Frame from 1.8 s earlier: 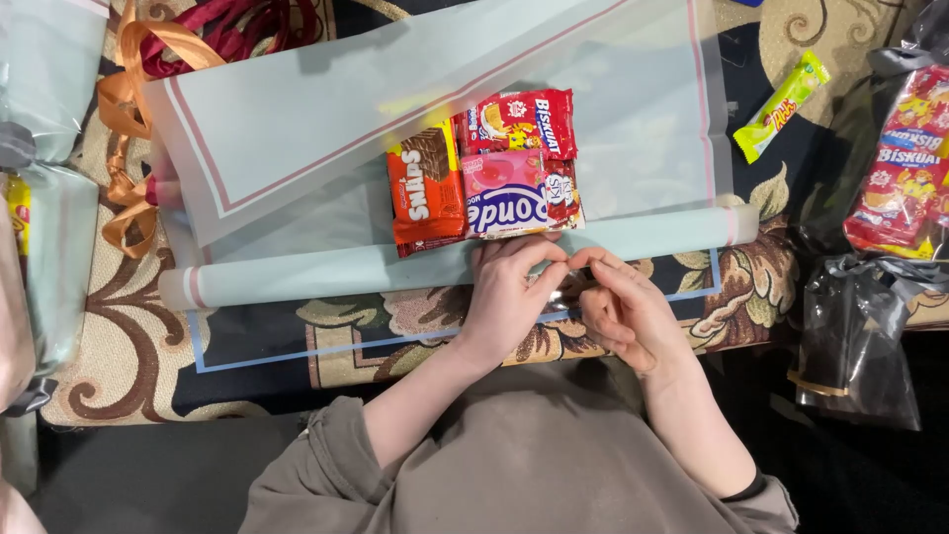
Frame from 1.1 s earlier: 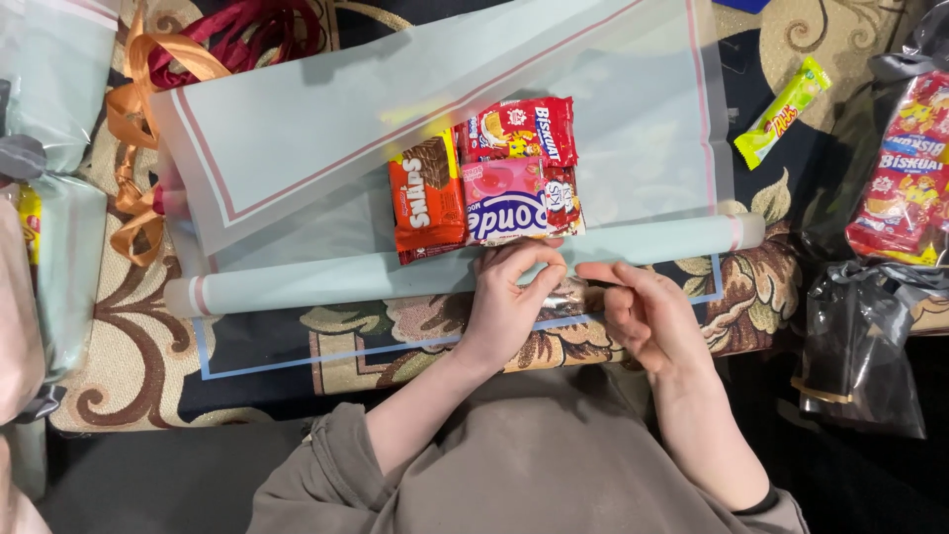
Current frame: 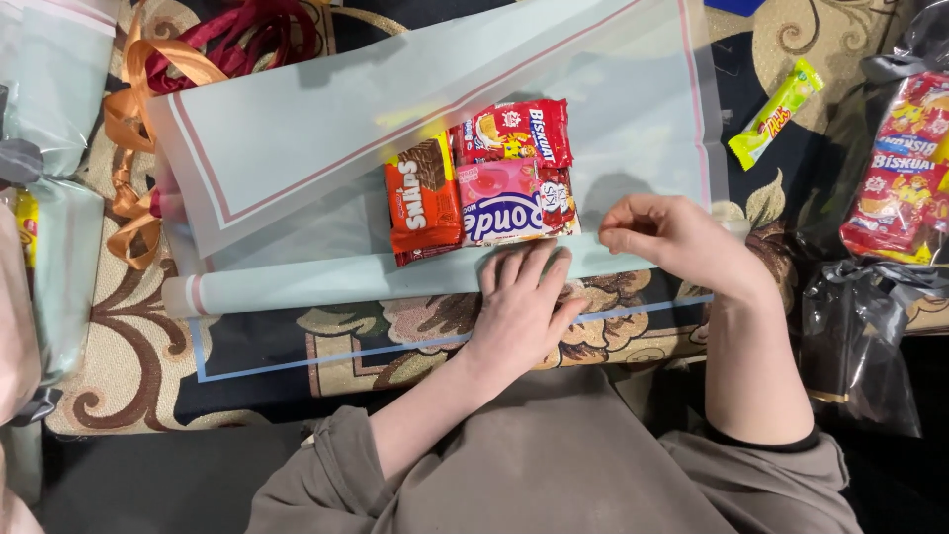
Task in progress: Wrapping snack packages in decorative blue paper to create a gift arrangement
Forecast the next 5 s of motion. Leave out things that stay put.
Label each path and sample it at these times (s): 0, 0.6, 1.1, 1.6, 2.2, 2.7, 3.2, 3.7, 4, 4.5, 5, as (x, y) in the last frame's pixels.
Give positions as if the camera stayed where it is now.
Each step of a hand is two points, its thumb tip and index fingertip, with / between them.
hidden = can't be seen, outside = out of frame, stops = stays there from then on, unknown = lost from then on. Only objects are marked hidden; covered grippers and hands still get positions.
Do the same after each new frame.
piece of clear tape: (595, 237) (577, 228) (576, 226) (587, 216) hidden hidden hidden hidden hidden hidden hidden
piece of clear tape: hidden hidden hidden hidden hidden hidden outside outside outside (764, 12) (397, 290)
left hand: (587, 297)/(569, 256) (588, 299)/(566, 254) (593, 310)/(564, 261) (590, 306)/(563, 256) (422, 320)/(414, 285) (408, 312)/(388, 276) (415, 319)/(395, 283) (410, 319)/(392, 285) (409, 317)/(391, 284) (403, 312)/(388, 272) (348, 266)/(384, 270)
right hand: (601, 238)/(597, 237) (577, 235)/(580, 234) (571, 237)/(578, 226) (588, 209)/(605, 200) (597, 210)/(613, 210) (596, 213)/(610, 214) outside outside outside (774, 11)/(774, 11) (428, 305)/(411, 295)

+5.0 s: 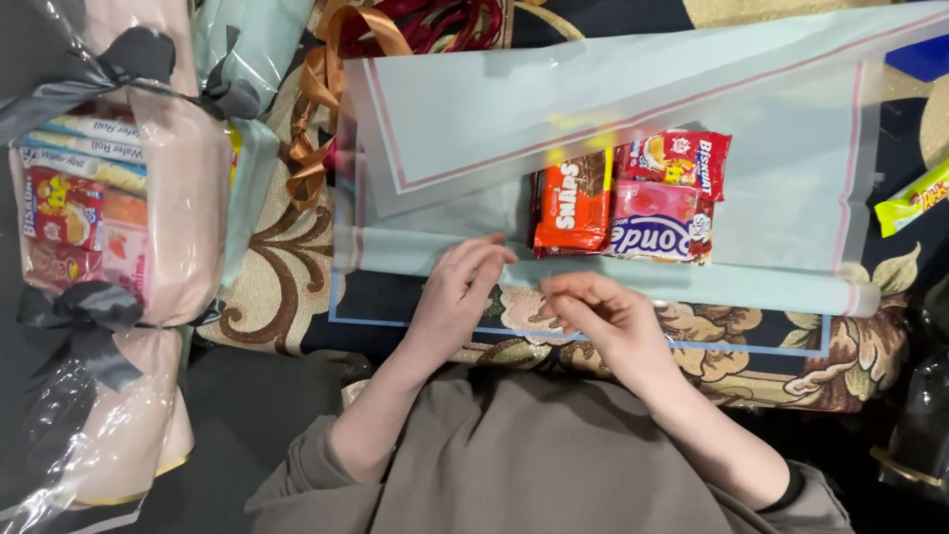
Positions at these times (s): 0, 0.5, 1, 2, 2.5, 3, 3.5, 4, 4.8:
light blue wrapping paper with pink border: (601, 166) (601, 166) (601, 166) (601, 166) (601, 166) (601, 166) (601, 166) (601, 166) (595, 190)
bundle of snack packets: (629, 197) (629, 197) (629, 197) (629, 197) (629, 197) (629, 197) (629, 197) (629, 197) (619, 216)
clear cellophane sheet with blue border: (590, 234) (590, 234) (590, 234) (590, 234) (590, 234) (590, 234) (590, 234) (590, 234) (575, 257)
piece of clear tape: (531, 282) (521, 262) (524, 255) (521, 250) hidden hidden hidden hidden hidden
left hand: (501, 252)/(518, 259) (507, 251)/(512, 260) (517, 238)/(518, 244) (519, 238)/(514, 238) (518, 240)/(497, 208) (536, 267)/(539, 264) (589, 324)/(586, 269) (586, 324)/(583, 268) (506, 298)/(517, 286)
right hand: (558, 302)/(542, 288) (543, 288)/(535, 268) (535, 292)/(532, 270) (522, 290)/(520, 258) (563, 301)/(569, 256) (610, 303)/(614, 262) (617, 326)/(628, 269) (742, 316)/(757, 264) (733, 319)/(719, 313)

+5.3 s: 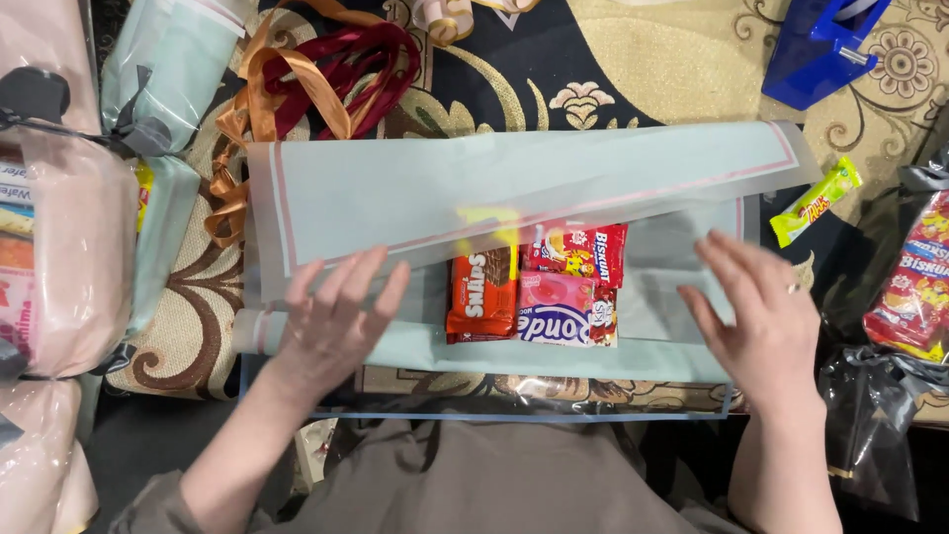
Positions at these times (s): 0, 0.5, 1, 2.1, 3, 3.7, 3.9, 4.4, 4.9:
light blue wrapping paper with pink border: (512, 252) (512, 203) (504, 234) (507, 241) stops
left hand: (378, 274)/(401, 265) outside (451, 91)/(460, 79) (462, 175)/(478, 140) (454, 169)/(463, 120) (461, 192)/(448, 109) (463, 192)/(447, 111) (464, 194)/(449, 111) (360, 183)/(335, 115)
right hand: (685, 280)/(704, 242) (746, 52)/(728, 36) (656, 188)/(636, 166) (576, 195)/(573, 126) (595, 189)/(603, 117) (590, 162)/(617, 54) (484, 186)/(478, 74) (616, 214)/(645, 114) (663, 202)/(705, 115)

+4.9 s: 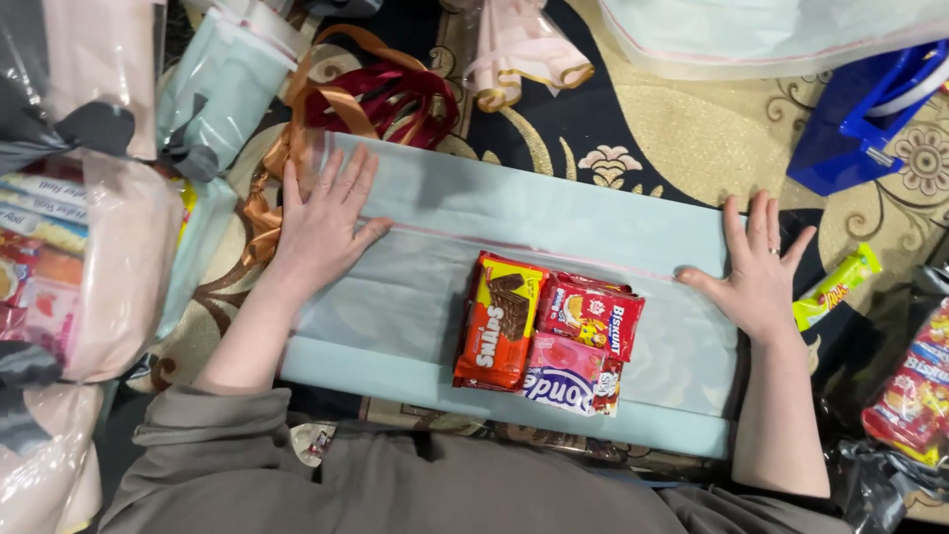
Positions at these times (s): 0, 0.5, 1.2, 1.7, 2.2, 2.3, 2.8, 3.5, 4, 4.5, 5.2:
light blue wrapping paper with pink border: (519, 297) (525, 296) (523, 297) (521, 309) (521, 314) (522, 312) (521, 310) (520, 313) (518, 325) stops
left hand: (390, 223)/(375, 156) (365, 201)/(377, 137) (472, 211)/(498, 165) (488, 213)/(500, 214) (488, 250)/(496, 233) (488, 247)/(495, 229) (490, 240)/(495, 227) (483, 236)/(494, 207) (479, 246)/(493, 245) (501, 275)/(497, 257) (474, 251)/(479, 257)
right hand: (680, 274)/(730, 196) (678, 275)/(728, 196) (666, 246)/(680, 184) (663, 264)/(664, 257) (640, 291)/(639, 258) (640, 288)/(639, 255) (647, 274)/(641, 247) (637, 275)/(638, 234) (652, 303)/(659, 285) (627, 311)/(638, 285) (611, 314)/(619, 291)

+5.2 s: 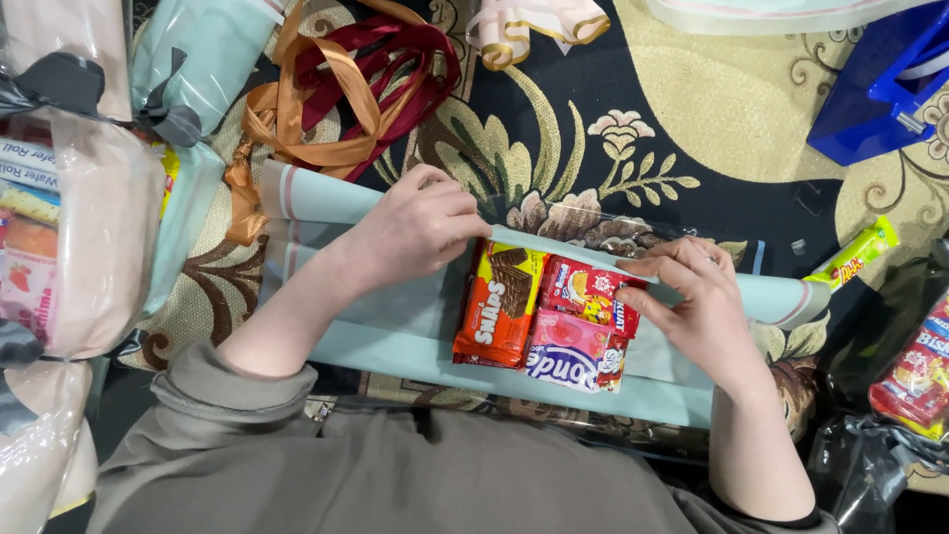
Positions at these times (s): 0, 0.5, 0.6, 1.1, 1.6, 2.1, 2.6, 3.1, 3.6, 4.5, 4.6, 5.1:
left hand: (474, 227)/(479, 233) (489, 222)/(482, 227) (489, 220)/(482, 225) (497, 244)/(487, 230) (530, 242)/(530, 242) (540, 262)/(533, 250) (555, 264)/(562, 256) (555, 264)/(561, 257) (557, 264)/(562, 255) (427, 204)/(428, 210) (378, 187)/(378, 190) (343, 198)/(365, 170)
right hand: (617, 293)/(626, 269) (639, 284)/(635, 261) (647, 279)/(646, 263) (648, 280)/(650, 269) (616, 282)/(621, 270) (615, 280)/(619, 268) (657, 289)/(657, 263) (654, 278)/(652, 274) (611, 288)/(622, 260) (601, 289)/(611, 267) stops

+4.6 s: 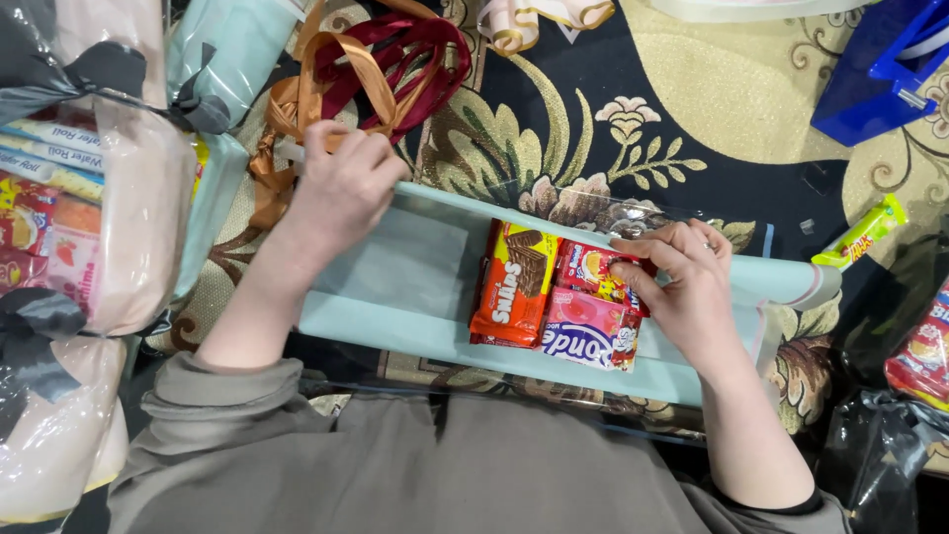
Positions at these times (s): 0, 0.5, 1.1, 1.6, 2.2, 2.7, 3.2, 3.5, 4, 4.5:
piece of clear tape: hidden hidden hidden hidden hidden hidden hidden (926, 96) (937, 100) (881, 122)
left hand: (393, 173)/(394, 175) (360, 185)/(381, 156) (581, 265)/(596, 240) (582, 266)/(597, 235) (581, 272)/(597, 243) (603, 288)/(624, 253) (601, 277)/(625, 256) (600, 281)/(626, 258) stops
right hand: (613, 265)/(619, 244) (612, 267)/(618, 243) (611, 270)/(620, 240) (614, 275)/(630, 250) (616, 276)/(632, 254) (658, 277)/(664, 249) (826, 219)/(832, 193) (944, 95)/(925, 91) (941, 90)/(943, 111) (892, 118)/(888, 125)

